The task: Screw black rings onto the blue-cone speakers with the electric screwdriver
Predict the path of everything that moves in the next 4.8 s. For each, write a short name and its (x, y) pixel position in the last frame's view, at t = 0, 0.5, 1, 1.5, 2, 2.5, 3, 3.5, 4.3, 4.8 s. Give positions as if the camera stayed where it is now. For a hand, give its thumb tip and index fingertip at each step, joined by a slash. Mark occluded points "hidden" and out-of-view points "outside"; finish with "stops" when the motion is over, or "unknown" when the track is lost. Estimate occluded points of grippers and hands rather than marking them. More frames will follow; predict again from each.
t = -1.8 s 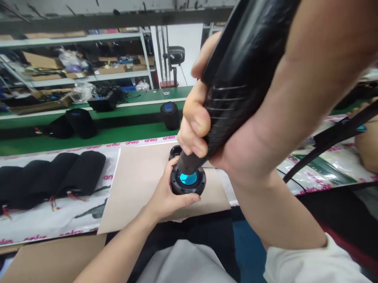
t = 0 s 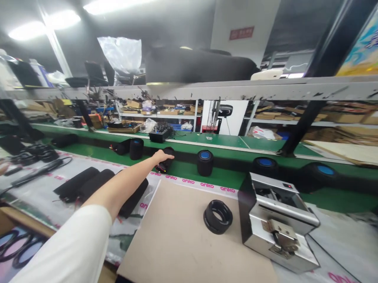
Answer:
black electric screwdriver: hidden hidden outside (234, 233) outside outside outside outside (242, 255) (225, 252)
black speaker with blue cone: (165, 160) (156, 156) stops
black speaker with blue cone: (136, 149) (136, 149) (150, 176) (181, 238) (178, 246) (177, 249) (179, 249) (180, 237) (193, 248) (203, 248)
black plastic ring: (218, 214) (218, 214) (218, 214) (215, 215) outside outside (229, 282) outside (205, 246) (191, 245)
left hand: (172, 153)/(169, 151) (144, 143)/(130, 135) unknown

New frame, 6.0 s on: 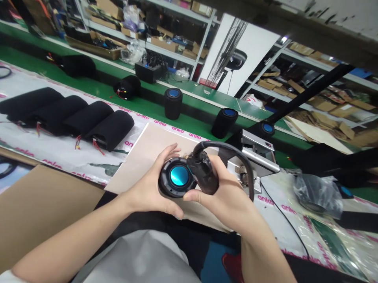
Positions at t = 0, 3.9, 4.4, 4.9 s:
black electric screwdriver: (204, 173) hidden hidden outside
black speaker with blue cone: (178, 178) (216, 185) (210, 187) (218, 186)
black plastic ring: (178, 176) (223, 186) stops
left hand: (187, 213)/(179, 149) (243, 227)/(225, 171) (227, 215)/(228, 184) (238, 218)/(223, 170)

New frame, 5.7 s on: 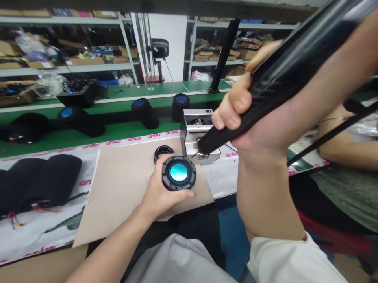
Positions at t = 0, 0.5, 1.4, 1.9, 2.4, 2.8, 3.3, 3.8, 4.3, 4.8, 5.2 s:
black electric screwdriver: (281, 79) (176, 64) hidden hidden hidden (186, 170) (176, 163) (185, 177) (200, 184) (176, 158) (174, 150)
black speaker with blue cone: (179, 175) (181, 176) (124, 162) (105, 121) (108, 121) stops
black speaker with blue cone: (81, 121) (81, 121) (81, 121) (81, 121) (28, 112) hidden (135, 190) (143, 198) (160, 189) stops
black plastic ring: (164, 153) (164, 153) (164, 153) (164, 153) (164, 153) (164, 153) (158, 156) (160, 172) (173, 180) (162, 164) (157, 159)
left hand: (196, 193)/(173, 157) (196, 193)/(177, 157) (136, 165)/(123, 148) (103, 104)/(96, 102) (77, 115)/(42, 111) (70, 139)/outside (146, 206)/(116, 164) (130, 240)/(140, 177) (157, 218)/(150, 170) (157, 220)/(143, 170) (158, 220)/(141, 171)

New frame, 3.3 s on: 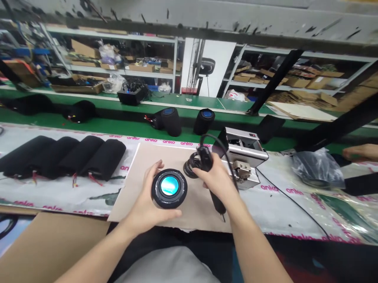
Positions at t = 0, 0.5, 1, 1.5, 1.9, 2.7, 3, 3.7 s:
black electric screwdriver: (211, 178) (233, 196) (253, 211) (221, 174) (230, 167) (223, 200) (215, 197) (211, 188)
black speaker with blue cone: (169, 189) (171, 200) (186, 197) (186, 198) (185, 199) (187, 196) stops
black plastic ring: (194, 164) (203, 183) (217, 196) (205, 175) (208, 169) (186, 194) stops
left hand: (180, 210)/(160, 161) (165, 237)/(181, 180) (191, 226)/(192, 177) (191, 228)/(186, 175) (192, 228)/(184, 175) (194, 225)/(181, 170) (194, 224)/(185, 173) (199, 230)/(183, 169)
right hand: (195, 169)/(203, 156) (202, 198)/(209, 173) (216, 213)/(221, 180) (206, 189)/(207, 165) (207, 190)/(208, 163) (190, 212)/(199, 177) (190, 214)/(197, 180) (191, 208)/(194, 171)

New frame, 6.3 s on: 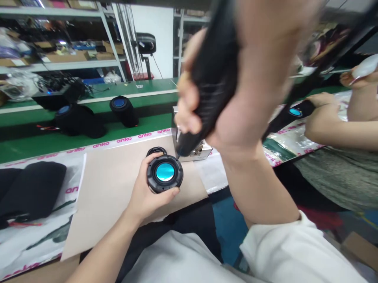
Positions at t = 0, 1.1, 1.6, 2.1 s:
left hand: (179, 184)/(162, 154) (179, 188)/(160, 152) (177, 185)/(170, 172) (177, 185)/(162, 156)

